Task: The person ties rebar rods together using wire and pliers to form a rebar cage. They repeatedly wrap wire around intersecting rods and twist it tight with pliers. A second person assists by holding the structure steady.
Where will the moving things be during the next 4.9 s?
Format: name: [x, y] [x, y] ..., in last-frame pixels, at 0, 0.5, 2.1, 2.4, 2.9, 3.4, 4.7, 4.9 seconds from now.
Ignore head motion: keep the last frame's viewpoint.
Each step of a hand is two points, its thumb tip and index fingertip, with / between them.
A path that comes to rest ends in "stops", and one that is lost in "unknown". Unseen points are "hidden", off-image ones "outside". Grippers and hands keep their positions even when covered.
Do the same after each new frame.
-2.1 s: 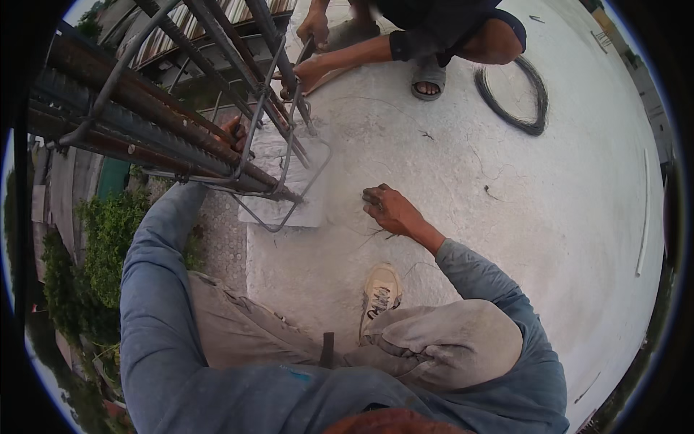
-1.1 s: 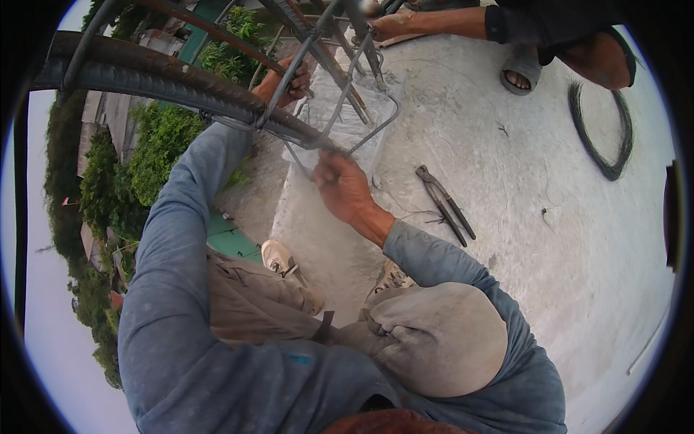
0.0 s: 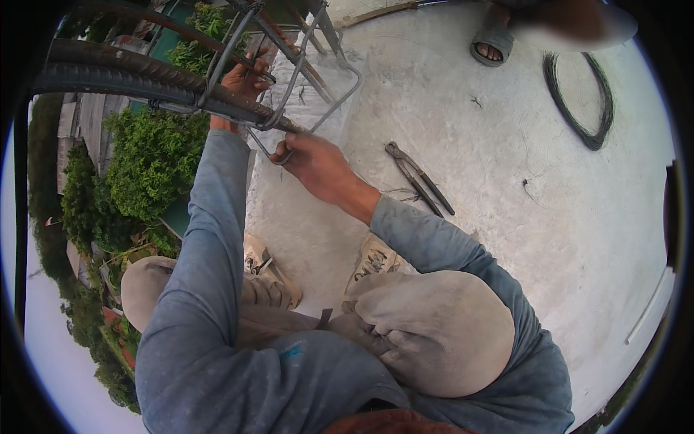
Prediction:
rectangular steel stirrup: [303, 109] [312, 98] [316, 103] [310, 98] [300, 94] [294, 94] [299, 118] [299, 117]
left hand: [245, 56]/[262, 55] [251, 53]/[267, 51] [258, 55]/[271, 54] [261, 60]/[272, 57] [260, 52]/[271, 48] [247, 52]/[264, 48] [240, 63]/[255, 56] [242, 64]/[257, 57]
right hand: [290, 137]/[285, 142] [388, 197]/[389, 186] [365, 233]/[365, 226] [362, 229]/[363, 223] [360, 228]/[361, 222] [400, 200]/[401, 192] [564, 122]/[568, 118] [561, 125]/[564, 125]

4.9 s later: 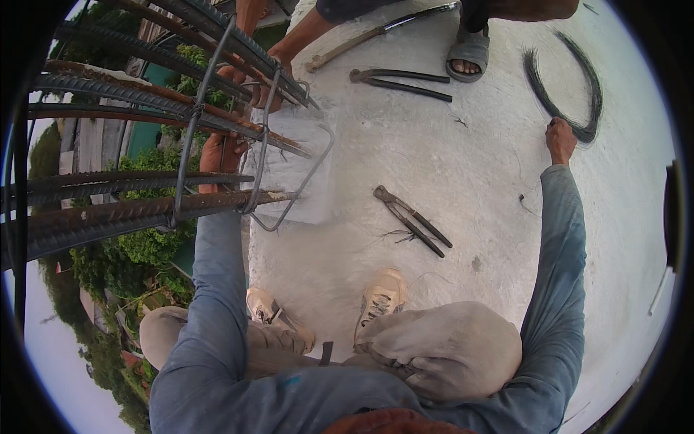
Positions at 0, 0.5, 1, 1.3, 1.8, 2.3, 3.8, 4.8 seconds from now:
thin tie wire strands: [553, 117] [564, 138] [546, 188] [565, 149] [567, 159] [552, 119] hidden [429, 255]
rectangular steel stirrup: [285, 170] [266, 155] [268, 154] [263, 157] [258, 160] [257, 162] [289, 157] [299, 154]
left hand: [219, 126]/[233, 116] [218, 122]/[231, 114] [219, 118]/[231, 116] [217, 122]/[227, 119] [215, 124]/[226, 113] [213, 124]/[225, 114] [228, 117]/[245, 106] [257, 133]/[252, 119]
right hand: [551, 123]/[554, 122] [565, 140]/[565, 135] [548, 202]/[545, 202] [559, 152]/[559, 153] [564, 167]/[565, 164] [546, 121]/[550, 122] [488, 334]/[487, 334] [421, 256]/[421, 255]

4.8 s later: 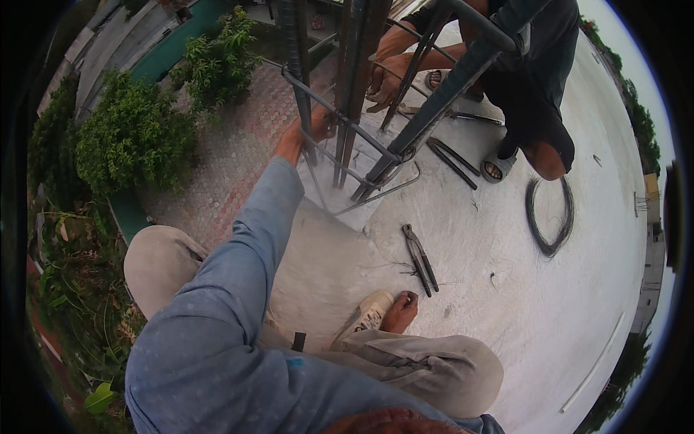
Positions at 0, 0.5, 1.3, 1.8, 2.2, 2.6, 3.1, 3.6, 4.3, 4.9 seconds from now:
thin tie wire strands: [412, 294] [415, 293] [414, 294] [411, 295] [414, 296] [411, 296] [405, 276] [394, 268] [392, 265] [435, 267]
rectangular steel stirrup: [356, 168] [367, 163] [360, 168] [350, 171] [342, 170] [344, 174] [342, 173] [334, 170] [365, 170] [365, 170]
left hand: [332, 129]/[336, 116] [338, 103]/[349, 109] [333, 125]/[340, 116] [326, 112]/[333, 106] [322, 102]/[331, 99] [313, 108]/[324, 106] [305, 105]/[319, 107] [292, 96]/[308, 103] [381, 274]/[381, 259] [437, 265]/[429, 276]
right hand: [407, 293]/[404, 292] [410, 293]/[407, 293] [408, 293]/[404, 293] [404, 294]/[400, 294] [405, 293]/[402, 293] [403, 294]/[399, 295] [407, 278]/[403, 266] [396, 268]/[388, 258] [399, 269]/[388, 263] [466, 268]/[460, 255]

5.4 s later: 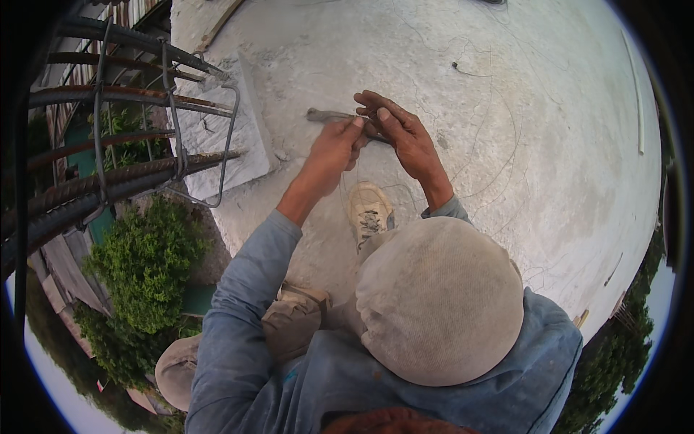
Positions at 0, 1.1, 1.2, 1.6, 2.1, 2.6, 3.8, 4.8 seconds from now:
thin tie wire strands: [363, 118] [341, 148] [341, 148] [359, 132] [362, 117] [366, 116] [513, 47] [235, 257]
left hand: [363, 117]/[372, 135] [333, 112]/[343, 126] [333, 112]/[342, 126] [343, 115]/[352, 128] [360, 117]/[370, 133] [366, 115]/[377, 131] [436, 124]/[450, 149] [153, 307]/[151, 301]
right hand: [383, 107]/[365, 95] [377, 171]/[358, 188] [384, 173]/[362, 184] [374, 134]/[369, 125] [371, 109]/[366, 97] [376, 119]/[368, 112] unknown

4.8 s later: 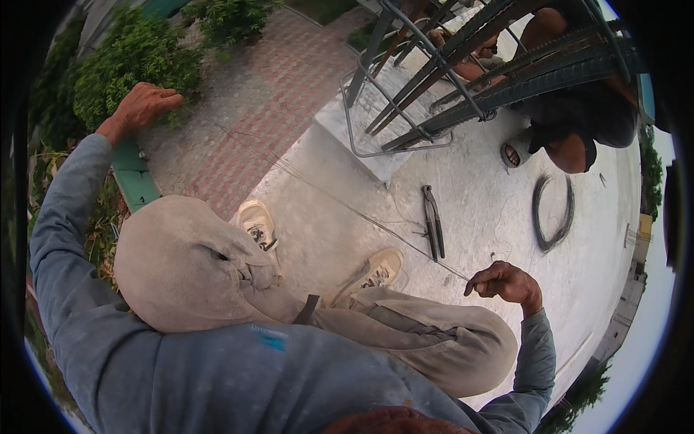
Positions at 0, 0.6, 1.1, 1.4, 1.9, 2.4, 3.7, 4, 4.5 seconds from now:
thin tie wire strands: [336, 199] [303, 224] [321, 155] [282, 69] [364, 73] [363, 75] [349, 93] [351, 90] [350, 87]
left hand: [165, 105]/[173, 100] [180, 145]/[192, 144] [299, 162]/[308, 154] [279, 72]/[285, 68] [352, 66]/[360, 67] [357, 70]/[363, 70] [357, 84]/[354, 85] [357, 81]/[352, 82] [341, 82]/[353, 82]
right hand: [475, 291]/[468, 293] [453, 251]/[449, 254] [340, 157]/[336, 174] [322, 157]/[327, 149] [347, 126]/[367, 118] [358, 109]/[368, 101] [340, 95]/[329, 98] [341, 87]/[332, 87] [346, 84]/[348, 77]

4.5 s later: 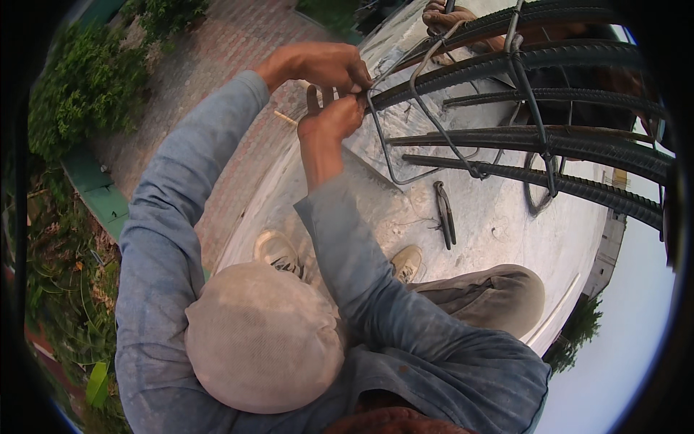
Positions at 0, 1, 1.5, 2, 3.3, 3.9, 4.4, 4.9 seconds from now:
steel end-cutting pliers: [445, 213] [445, 213] [445, 213] [445, 213] [445, 213] [435, 222] [336, 171] [313, 134]
left hand: [356, 88]/[367, 86] [367, 91]/[362, 94] [366, 86]/[353, 82] [356, 83]/[356, 79] [351, 87]/[351, 83] [364, 76]/[357, 92] [358, 83]/[355, 79] [358, 82]/[362, 66]
right hand: [360, 90]/[358, 78] [348, 86]/[335, 87] [352, 89]/[334, 88] [350, 86]/[341, 89] [415, 220]/[422, 212] [432, 240]/[435, 237] [328, 189]/[320, 181] [288, 143]/[287, 140]

